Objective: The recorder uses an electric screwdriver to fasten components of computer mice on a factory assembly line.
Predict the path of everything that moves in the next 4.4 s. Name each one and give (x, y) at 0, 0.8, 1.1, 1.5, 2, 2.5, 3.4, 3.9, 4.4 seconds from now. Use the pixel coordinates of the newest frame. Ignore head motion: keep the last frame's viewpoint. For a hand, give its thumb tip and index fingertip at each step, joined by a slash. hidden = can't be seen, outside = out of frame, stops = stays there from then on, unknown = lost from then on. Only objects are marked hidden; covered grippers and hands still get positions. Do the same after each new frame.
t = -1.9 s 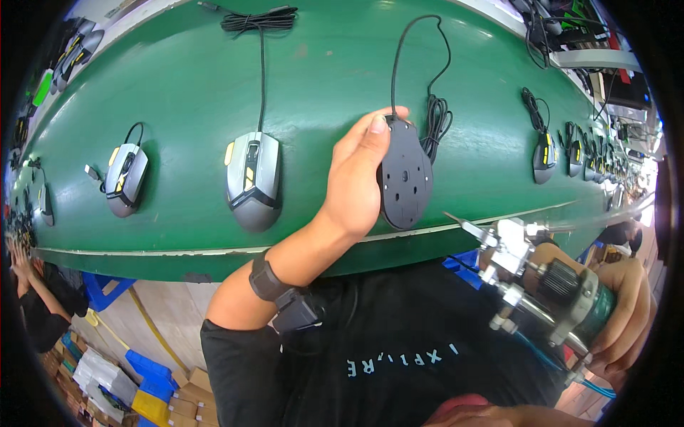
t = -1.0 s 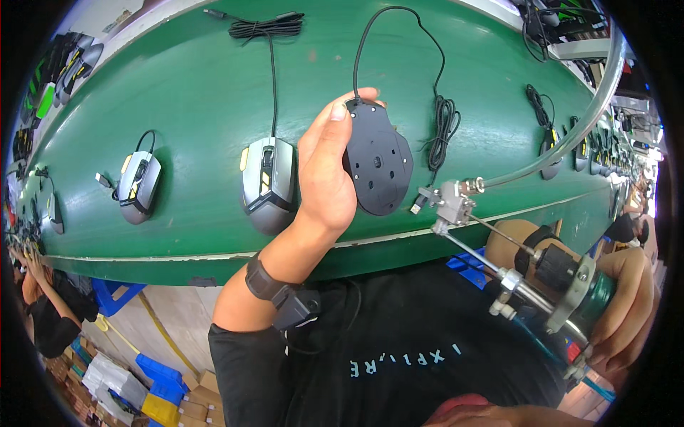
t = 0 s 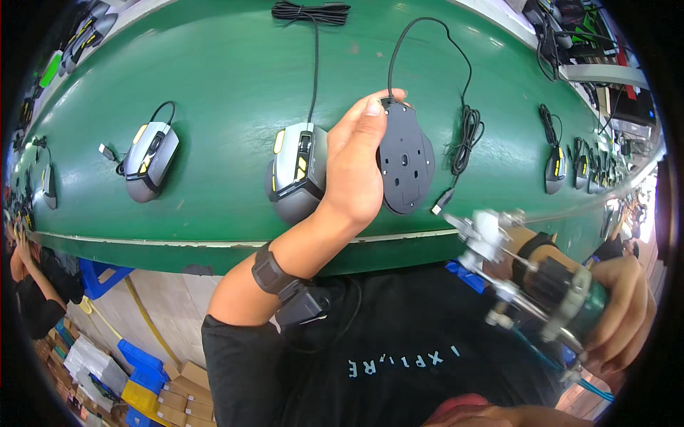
green electric screwdriver with metal screw feeder: (556, 294) (557, 295) (557, 295) (580, 331) (554, 280) (511, 260) (525, 277) (518, 277) (484, 273)
gray and black wired mouse: (405, 158) (499, 158) (509, 166) stops
gray and black wired mouse: (298, 172) (298, 172) (298, 172) (266, 160) (391, 172) (374, 182) (365, 187) (366, 194) (350, 197)
left hand: (368, 96)/(402, 96) (509, 181)/(508, 130) (414, 163)/(429, 107) (290, 175)/(297, 112) (408, 158)/(404, 122) (393, 179)/(395, 136) (383, 182)/(384, 139) (385, 193)/(389, 149) (369, 196)/(373, 148)

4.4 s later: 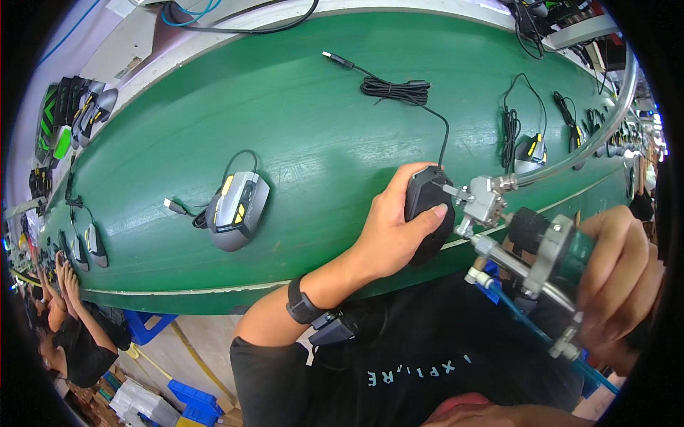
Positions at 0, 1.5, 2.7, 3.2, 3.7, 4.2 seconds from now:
green electric screwdriver with metal screw feeder: (542, 243) (556, 295) (498, 313) (482, 306) (514, 340) hidden
gray and black wired mouse: (430, 213) (399, 190) (357, 189) (347, 195) (358, 176) hidden
left hand: (443, 209)/(437, 170) (357, 150)/(393, 137) (309, 143)/(360, 127) (295, 151)/(352, 133) (383, 178)/(357, 137) (371, 157)/(364, 118)
right hand: (605, 332)/(603, 336) (596, 374)/(598, 382) (558, 419)/(560, 423) (556, 425)/(564, 419) unknown

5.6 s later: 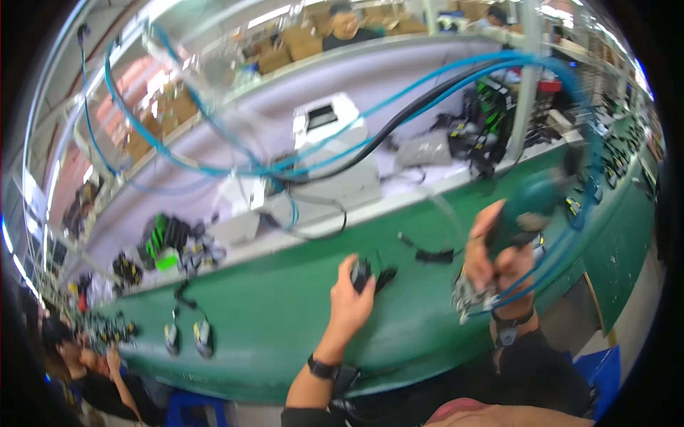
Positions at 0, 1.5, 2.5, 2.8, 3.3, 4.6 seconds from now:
green electric screwdriver with metal screw feeder: (518, 226) (456, 295) (452, 298) (450, 297) hidden (445, 309)
gray and black wired mouse: (361, 276) (406, 315) (406, 317) (407, 316) (393, 310) (387, 308)
left hand: (372, 278)/(355, 257) (413, 307)/(410, 297) (417, 314)/(411, 301) (419, 315)/(414, 302) (395, 296)/(404, 291) (382, 295)/(396, 292)
right hand: (500, 259)/(474, 228) (478, 317)/(493, 315) (469, 313)/(486, 316) (468, 316)/(482, 316) unknown

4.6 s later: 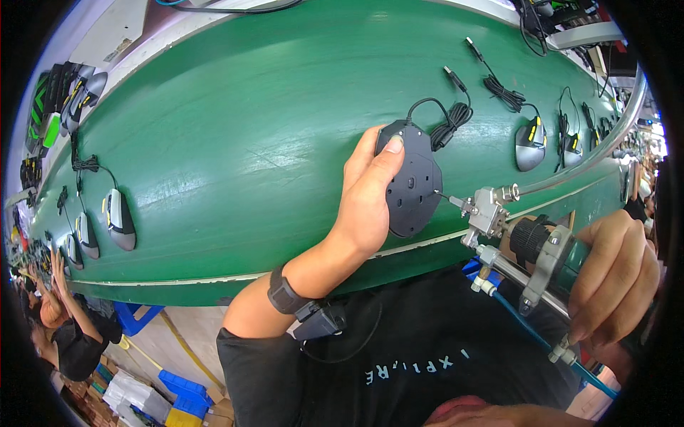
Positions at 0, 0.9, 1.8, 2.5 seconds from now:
green electric screwdriver with metal screw feeder: (541, 251) (529, 259) (553, 252) (536, 265)
gray and black wired mouse: (409, 178) (420, 179) (392, 157) (389, 157)
left hand: (394, 138)/(415, 133) (398, 140)/(424, 128) (353, 120)/(391, 112) (346, 117)/(389, 112)
right hand: (600, 331)/(598, 331) (598, 341)/(589, 348) (616, 311)/(617, 327) (599, 334)/(598, 346)

